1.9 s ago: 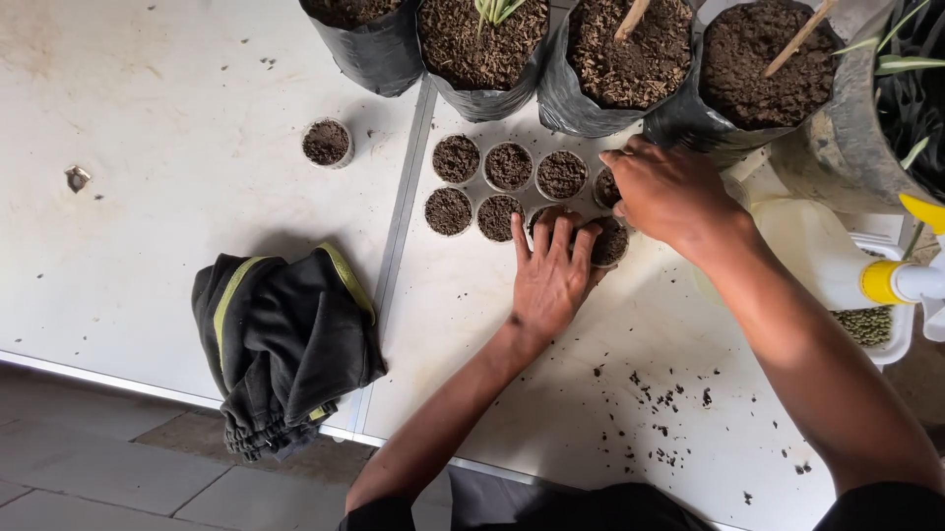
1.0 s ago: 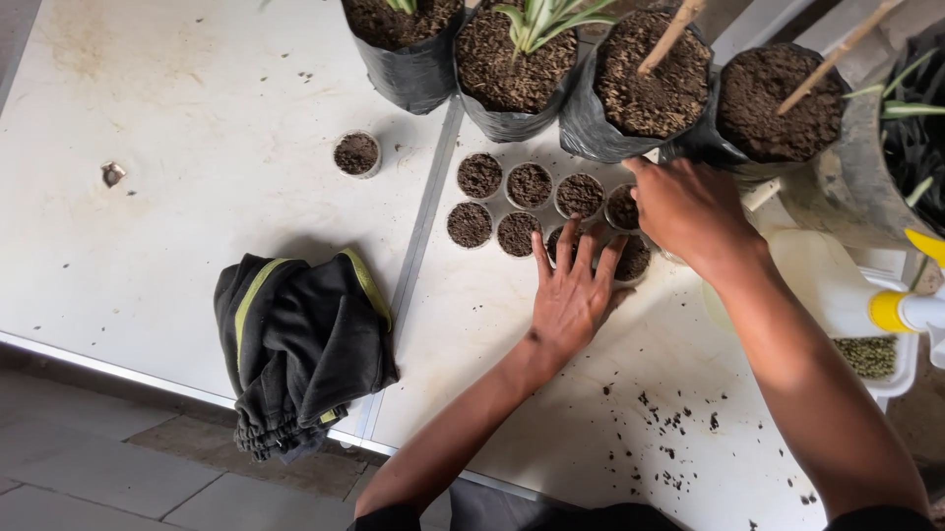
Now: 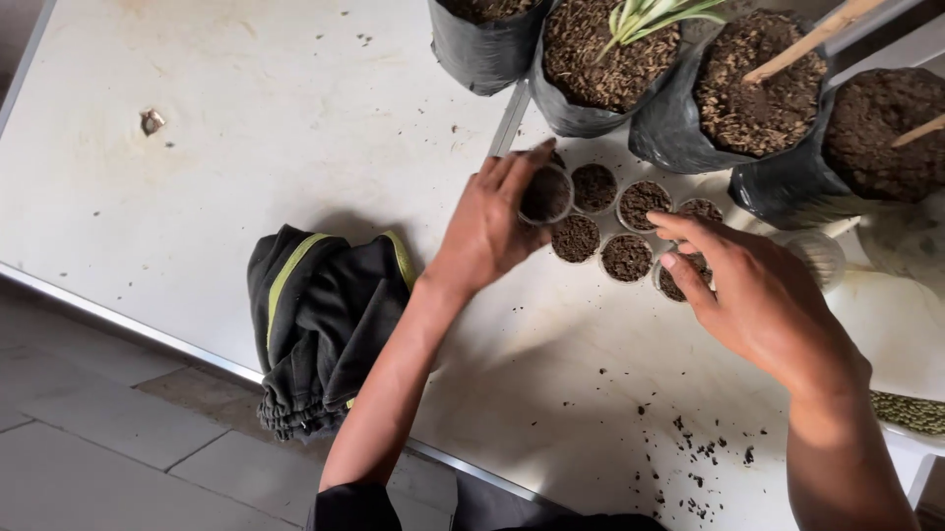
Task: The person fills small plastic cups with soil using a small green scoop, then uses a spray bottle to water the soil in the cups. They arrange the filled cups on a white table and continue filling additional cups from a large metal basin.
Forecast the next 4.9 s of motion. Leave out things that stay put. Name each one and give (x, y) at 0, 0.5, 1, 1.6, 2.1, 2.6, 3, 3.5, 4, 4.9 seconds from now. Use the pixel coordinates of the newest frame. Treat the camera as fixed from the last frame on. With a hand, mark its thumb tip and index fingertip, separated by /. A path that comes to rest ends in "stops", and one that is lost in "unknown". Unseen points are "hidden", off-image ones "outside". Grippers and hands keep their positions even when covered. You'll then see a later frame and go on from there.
small plastic cup filled with soil: (543, 193) (564, 196) stops
small clear plastic cup: (814, 263) (814, 263) (814, 263) (774, 261) (783, 264) (776, 257) (790, 268) (788, 274) (809, 283) (816, 488)
stack of clear plastic cups: (800, 261) (800, 261) (800, 261) (769, 268) (773, 269) (769, 269) (776, 274) (773, 277) (775, 280) (789, 271)
left hand: (551, 230)/(550, 145) (569, 230)/(572, 139) (578, 232)/(563, 147) (759, 322)/(767, 224) (778, 295)/(780, 220) (801, 298)/(780, 228) (785, 298)/(787, 211) (770, 310)/(783, 210) (785, 312)/(791, 202) (749, 496)/(771, 402)
right hand: (667, 265)/(654, 216) (691, 286)/(679, 237) (736, 319)/(728, 265) (747, 283)/(777, 224) (762, 299)/(789, 239) (769, 285)/(790, 236) (784, 299)/(806, 244) (765, 308)/(821, 262) (776, 311)/(839, 267) (769, 504)/(830, 444)

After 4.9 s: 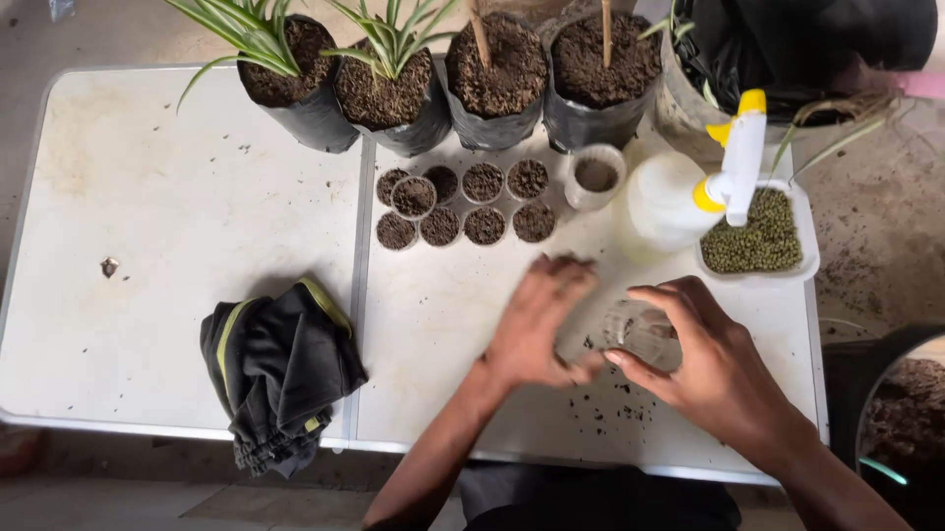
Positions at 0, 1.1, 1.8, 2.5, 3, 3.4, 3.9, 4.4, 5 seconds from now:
small clear plastic cup: (641, 330) (886, 414) (865, 428) (864, 430) (871, 434) (858, 422) (845, 416) (836, 410) (858, 417)
small green scoop: hidden hidden (847, 382) (871, 388) (891, 394) outside (918, 409) (863, 422) (871, 440)
left hand: (602, 360)/(597, 281) (905, 444)/(888, 377) (883, 453)/(861, 395) (875, 455)/(864, 401) (889, 461)/(878, 397) (865, 446)/(861, 376) (859, 446)/(839, 377) (845, 439)/(846, 373) (846, 432)/(878, 383)
right hand: (617, 360)/(634, 291) (826, 454)/(839, 458) (877, 384)/(873, 399) (824, 392)/(830, 394) (897, 400)/(900, 389) outside outside (910, 461)/(873, 433) (887, 455)/(873, 465)

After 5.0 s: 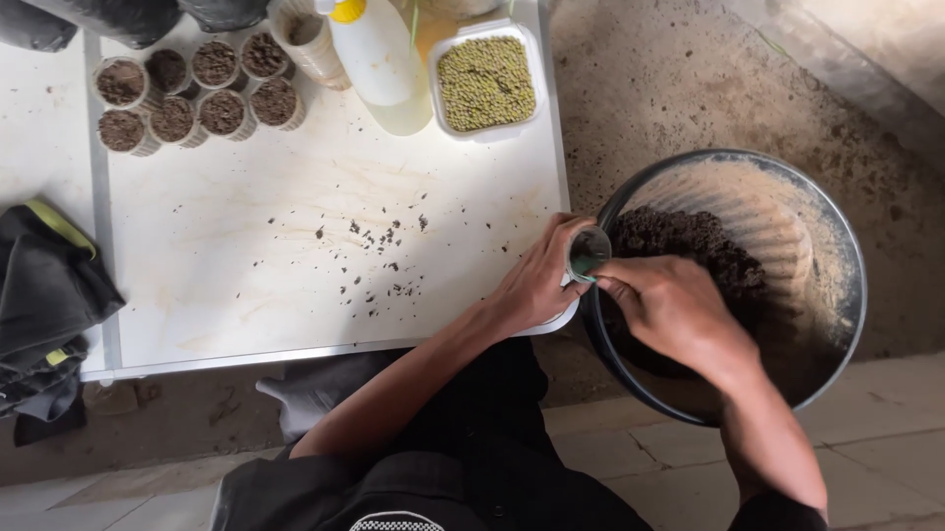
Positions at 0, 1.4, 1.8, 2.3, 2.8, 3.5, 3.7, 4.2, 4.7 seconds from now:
small clear plastic cup: (588, 251) (590, 251) (592, 252) (585, 246) (577, 246) (409, 284) (364, 295) (324, 304) (351, 308)
small green scoop: (586, 265) hidden hidden (646, 225) (659, 215) (399, 277) (327, 300) (331, 307) (367, 307)
left hand: (591, 271)/(598, 214) (608, 269)/(601, 214) (608, 273)/(603, 216) (604, 269)/(590, 214) (596, 269)/(576, 220) (445, 308)/(407, 251) (405, 311)/(352, 266) (353, 328)/(314, 271) (386, 327)/(352, 281)
right hand: (597, 275)/(590, 289) (621, 249)/(637, 258) (621, 249)/(636, 255) (667, 224)/(661, 228) (687, 225)/(676, 223) (468, 277)/(409, 262) (402, 293)/(337, 291) (372, 300)/(350, 289) (441, 306)/(370, 290)

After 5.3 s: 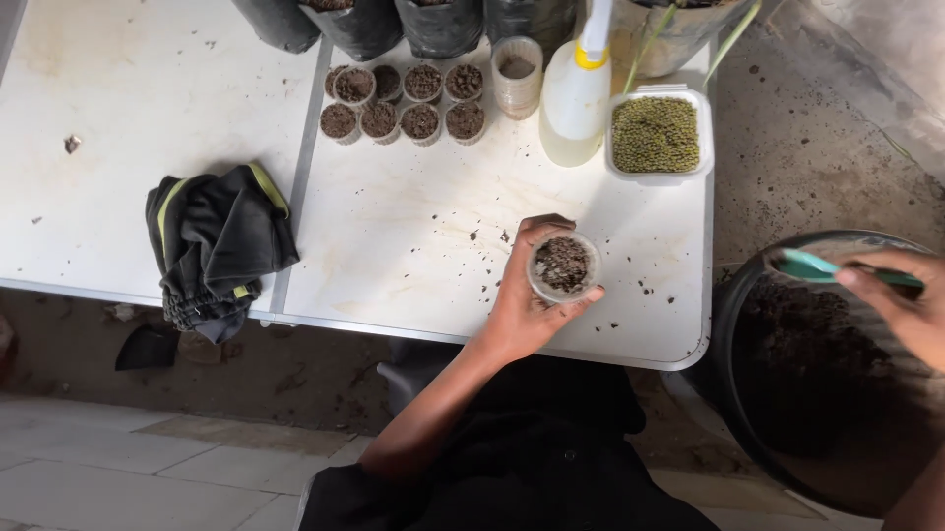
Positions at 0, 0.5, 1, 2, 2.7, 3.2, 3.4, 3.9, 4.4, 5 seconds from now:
small clear plastic cup: (563, 265) (782, 304) (751, 325) (738, 302) (719, 293) (703, 287) (711, 285) (685, 291) (695, 293) (700, 290)
small green scoop: (809, 267) hidden hidden (812, 298) (760, 286) (734, 292) (740, 292) (711, 290) (720, 295) (832, 302)
left hand: (597, 295)/(570, 234) (809, 353)/(785, 264) (768, 365)/(760, 288) (751, 333)/(746, 274) (733, 324)/(728, 268) (726, 303)/(707, 249) (727, 306)/(721, 255) (703, 307)/(689, 260) (720, 309)/(708, 260) (721, 308)/(712, 264)
right hand: (838, 271)/(835, 263) (742, 309)/(748, 306) (724, 323)/(731, 306) (838, 299)/(824, 290) (791, 302)/(789, 289) (777, 306)/(759, 299) (778, 301)/(763, 292) (735, 317)/(720, 304) (740, 314)/(735, 315) (865, 310)/(858, 289)

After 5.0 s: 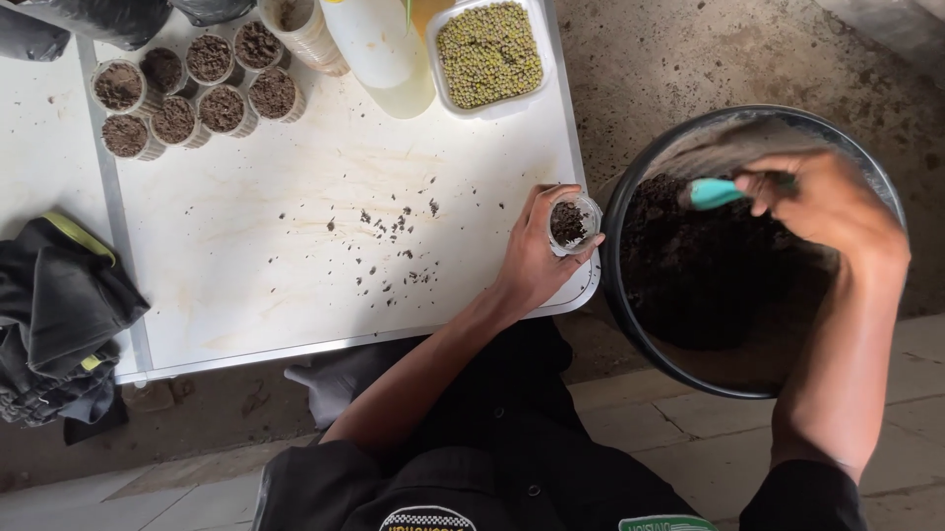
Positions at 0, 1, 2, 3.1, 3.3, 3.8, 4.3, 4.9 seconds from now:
small clear plastic cup: (573, 223) (576, 229) (590, 236) (581, 236) (579, 239) (587, 231) (591, 232) (582, 239)
small green scoop: (715, 192) (634, 225) (651, 212) (589, 241) (590, 246) (606, 226) (600, 243) (601, 251)
left hand: (599, 236)/(577, 191) (603, 248)/(583, 196) (621, 262)/(580, 203) (600, 260)/(582, 205) (596, 258)/(576, 216) (603, 257)/(582, 192) (602, 264)/(588, 204) (603, 260)/(576, 208)
right hand: (744, 194)/(738, 171) (658, 231)/(661, 223) (685, 213)/(668, 211) (624, 240)/(609, 230) (634, 255)/(601, 233) (673, 248)/(627, 228) (659, 265)/(615, 250) (643, 268)/(619, 253)

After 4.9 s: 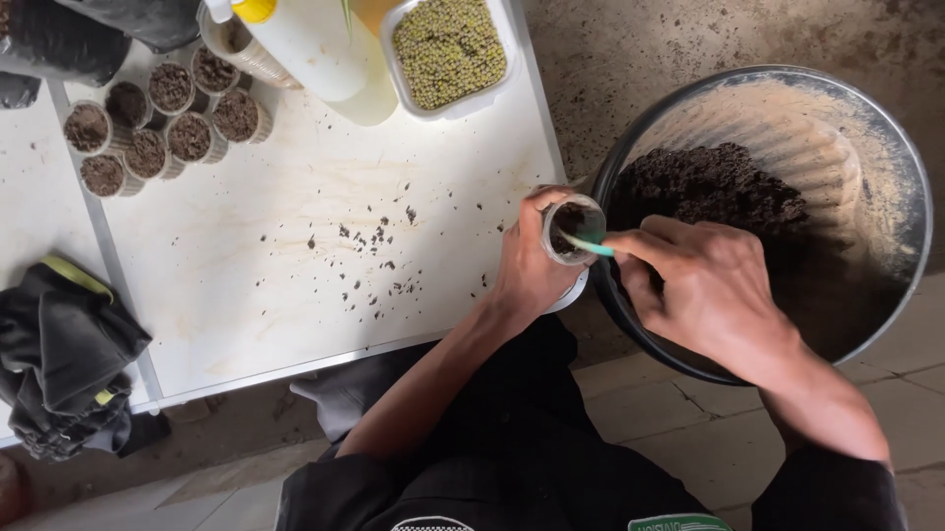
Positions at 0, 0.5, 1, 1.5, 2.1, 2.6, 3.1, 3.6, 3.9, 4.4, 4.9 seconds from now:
small clear plastic cup: (573, 229) (579, 233) (582, 215) (589, 225) (644, 196) (646, 199) (643, 200) (650, 201) (654, 205) (654, 195) (649, 199)
small green scoop: (589, 243) (586, 242) (587, 218) (603, 224) (723, 156) (625, 185) hidden hidden hidden (730, 149) (672, 175)
left hand: (597, 248)/(562, 198) (616, 244)/(574, 202) (592, 237)/(579, 178) (615, 237)/(580, 193) (678, 218)/(637, 164) (679, 219)/(636, 171) (675, 221)/(632, 175) (683, 221)/(643, 179) (686, 225)/(646, 181) (689, 216)/(645, 165) (679, 224)/(638, 168)
right hand: (635, 258)/(608, 244) (616, 266)/(612, 269) (615, 240)/(612, 251) (623, 238)/(621, 236) (753, 136)/(750, 137) (658, 181)/(661, 195) (628, 189)/(646, 213) (612, 197)/(628, 219) (635, 219)/(644, 225) (779, 149)/(746, 146) (727, 151)/(719, 192)

